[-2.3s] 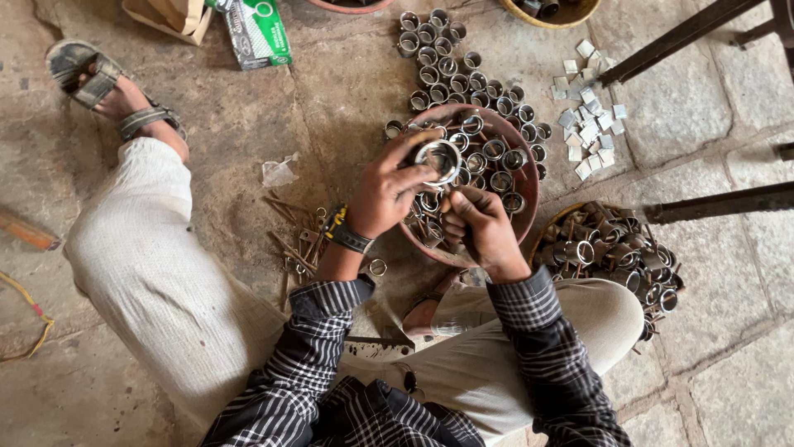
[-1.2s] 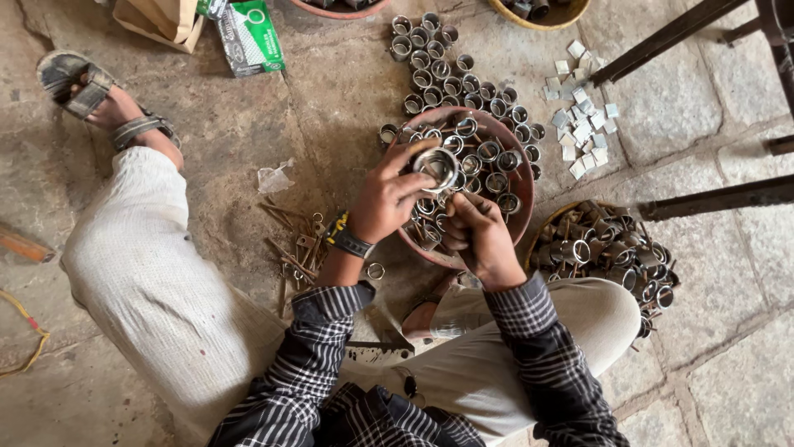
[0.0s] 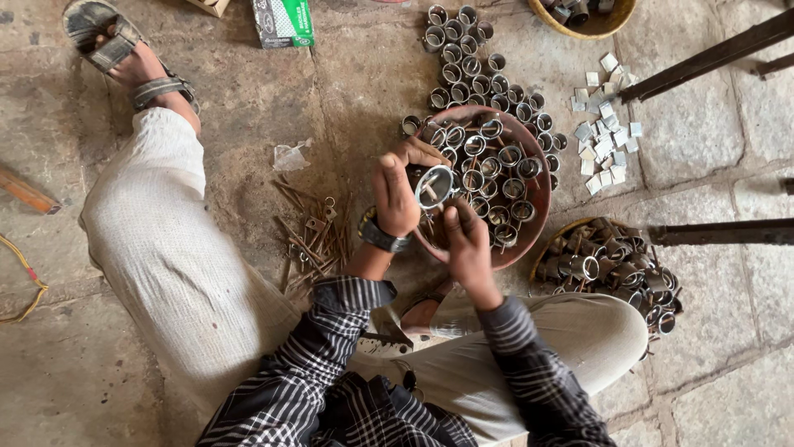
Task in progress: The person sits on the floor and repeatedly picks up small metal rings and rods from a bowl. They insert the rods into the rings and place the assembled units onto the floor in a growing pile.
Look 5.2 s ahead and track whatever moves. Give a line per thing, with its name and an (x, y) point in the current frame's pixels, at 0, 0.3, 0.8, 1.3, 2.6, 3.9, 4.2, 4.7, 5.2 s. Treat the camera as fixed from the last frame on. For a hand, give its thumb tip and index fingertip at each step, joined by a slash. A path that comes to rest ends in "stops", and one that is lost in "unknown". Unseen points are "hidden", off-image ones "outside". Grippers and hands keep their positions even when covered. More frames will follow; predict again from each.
short metal cylinder ring: (432, 186) (433, 190) (391, 159) (368, 168) (375, 171) (377, 158) (364, 172) (387, 149) (431, 161)
left hand: (383, 159)/(433, 165) (397, 154)/(438, 169) (342, 132)/(360, 106) (288, 116)/(291, 100) (318, 112)/(307, 105) (319, 114)/(309, 105) (310, 110)/(302, 105) (360, 176)/(363, 177) (393, 178)/(395, 176)
right hand: (449, 208)/(437, 213) (439, 211)/(436, 222) (371, 166)/(389, 130) (354, 168)/(374, 161) (362, 168)/(380, 159) (361, 157)/(387, 150) (350, 173)/(375, 161) (372, 138)/(409, 135) (418, 150)/(432, 149)

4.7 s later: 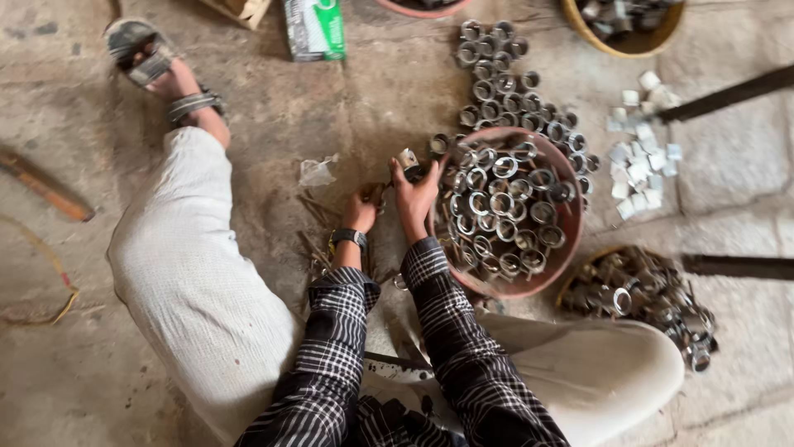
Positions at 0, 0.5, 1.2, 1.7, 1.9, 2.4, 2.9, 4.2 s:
reddish round basin: (507, 212) (507, 212) (507, 212) (507, 212) (507, 212) (496, 200) (435, 136) (352, 122)
short metal cylinder ring: (411, 168) (456, 188) (535, 209) (539, 211) (542, 210) (534, 204) hidden hidden
left hand: (380, 189)/(382, 189) (414, 196)/(416, 194) (396, 187)/(394, 191) (392, 188)/(390, 190) (395, 189)/(390, 191) (427, 187)/(420, 184) (350, 136)/(347, 136) (372, 220)/(371, 212)
right hand: (396, 159)/(434, 156) (444, 180)/(459, 176) (519, 208)/(551, 207) (516, 205)/(536, 213) (529, 204)/(559, 212) (562, 217)/(565, 222) (514, 162)/(515, 155) (463, 197)/(472, 190)

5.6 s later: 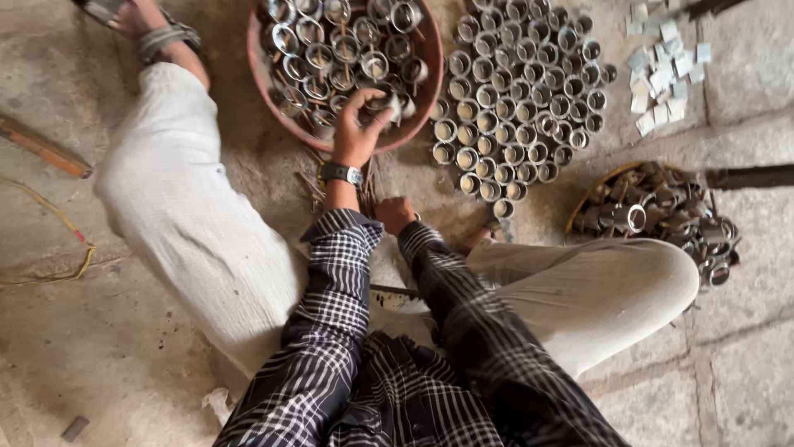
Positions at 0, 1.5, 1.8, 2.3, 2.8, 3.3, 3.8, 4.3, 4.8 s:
short metal cylinder ring: (382, 104) (401, 74) (422, 80) (436, 89) (445, 93) (481, 108) (336, 77) (330, 79) hidden
thin rusty rod: hidden (441, 118) (453, 123) (462, 131) (468, 131) (461, 88) hidden hidden hidden
left hand: (391, 109)/(383, 97) (403, 95)/(398, 85) (429, 102)/(425, 96) (434, 116)/(434, 106) (444, 117)/(441, 109) (472, 130)/(476, 121) (348, 90)/(342, 88) (338, 91)/(324, 75) (413, 115)/(408, 90)
right hand: (381, 213)/(384, 212) (475, 153)/(465, 153) (474, 151)/(470, 148) (481, 151)/(478, 142) (483, 147)/(480, 141) (495, 134)/(500, 126) (499, 121)/(508, 108) (457, 154)/(464, 142) (440, 139)/(439, 133)

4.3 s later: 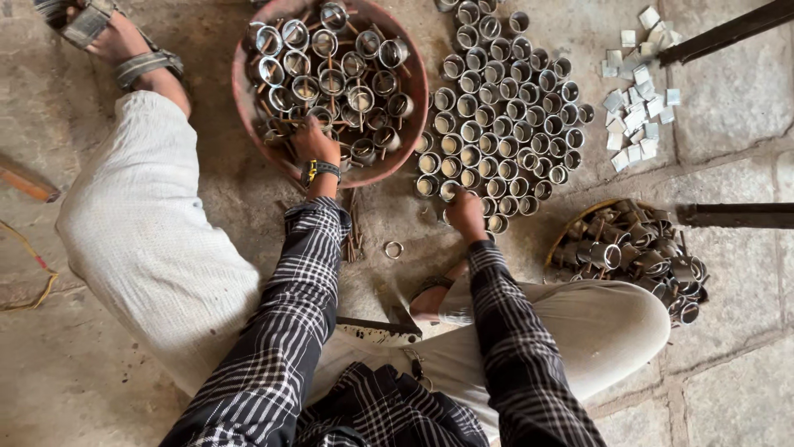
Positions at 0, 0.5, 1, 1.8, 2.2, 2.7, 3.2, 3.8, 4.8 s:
short metal cylinder ring: (427, 186) (423, 191) (396, 172) (370, 145) (382, 148) (403, 145) (444, 162) (467, 184) (346, 140)
thin rusty rod: hidden hidden hidden hidden hidden (434, 189) (449, 187) (461, 160) hidden
left hand: (325, 133)/(313, 116) (400, 163)/(396, 139) (395, 172)/(390, 166) (358, 135)/(361, 137) (386, 141)/(380, 138) (406, 153)/(401, 139) (442, 178)/(439, 164) (465, 198)/(465, 184) (359, 145)/(347, 145)
right hand: (442, 201)/(449, 189) (426, 186)/(425, 180) (405, 178)/(402, 169) (375, 225)/(386, 228) (466, 218)/(464, 217) (455, 232)/(448, 216) (462, 215)/(455, 202) (476, 213)/(475, 203) (482, 196)/(486, 191)

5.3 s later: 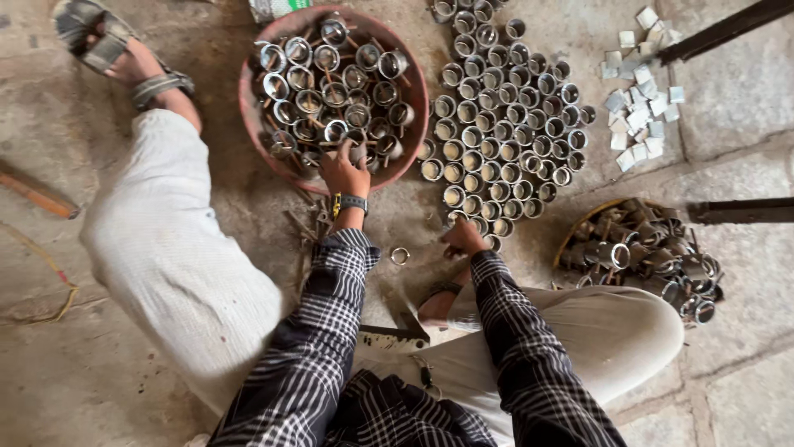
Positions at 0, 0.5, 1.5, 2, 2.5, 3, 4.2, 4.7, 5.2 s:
short metal cylinder ring: hidden (407, 183) (219, 83) (217, 89) (213, 97) (214, 98) (340, 116) (379, 128) (428, 160)
bunch of rusty rods: (313, 228) (313, 228) (324, 237) (343, 244) (345, 232) (346, 219) (359, 224) (337, 208) (337, 208)
left hand: (365, 156)/(349, 140) (407, 201)/(409, 167) (245, 91)/(226, 102) (244, 102)/(230, 112) (241, 108)/(223, 120) (242, 107)/(225, 120) (357, 124)/(343, 124) (381, 137)/(376, 117) (422, 174)/(422, 162)
right hand: (450, 227)/(457, 219) (419, 188)/(415, 178) (290, 219)/(290, 190) (345, 248)/(335, 234) (326, 297)/(309, 294) (368, 271)/(347, 263) (365, 223)/(359, 216) (438, 203)/(426, 194) (466, 188)/(451, 175)

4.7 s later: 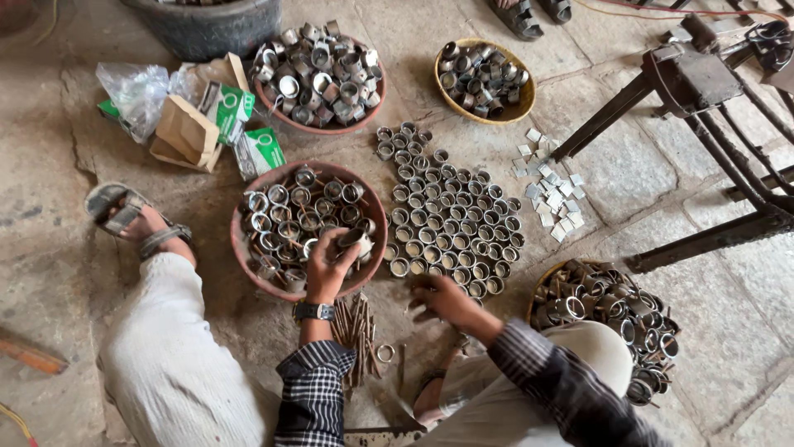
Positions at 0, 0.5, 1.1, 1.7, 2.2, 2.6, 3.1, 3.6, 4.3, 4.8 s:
short metal cylinder ring: (355, 241) (398, 258) (390, 245) (391, 243) (418, 250) (417, 251) (411, 249) (412, 249) (425, 254) (429, 258)
left hand: (357, 247)/(351, 234) (396, 270)/(394, 261) (392, 262)/(390, 254) (395, 263)/(392, 255) (416, 271)/(414, 263) (416, 267)/(414, 262) (411, 268)/(410, 262) (415, 270)/(414, 261) (423, 274)/(424, 267) (424, 274)/(425, 267)
right hand: (416, 292)/(405, 288) (432, 271)/(419, 265) (428, 286)/(425, 272) (429, 285)/(426, 274) (432, 277)/(431, 264) (434, 280)/(431, 264) (435, 276)/(431, 264) (435, 275)/(433, 265) (439, 268)/(441, 264) (441, 255)/(440, 256)

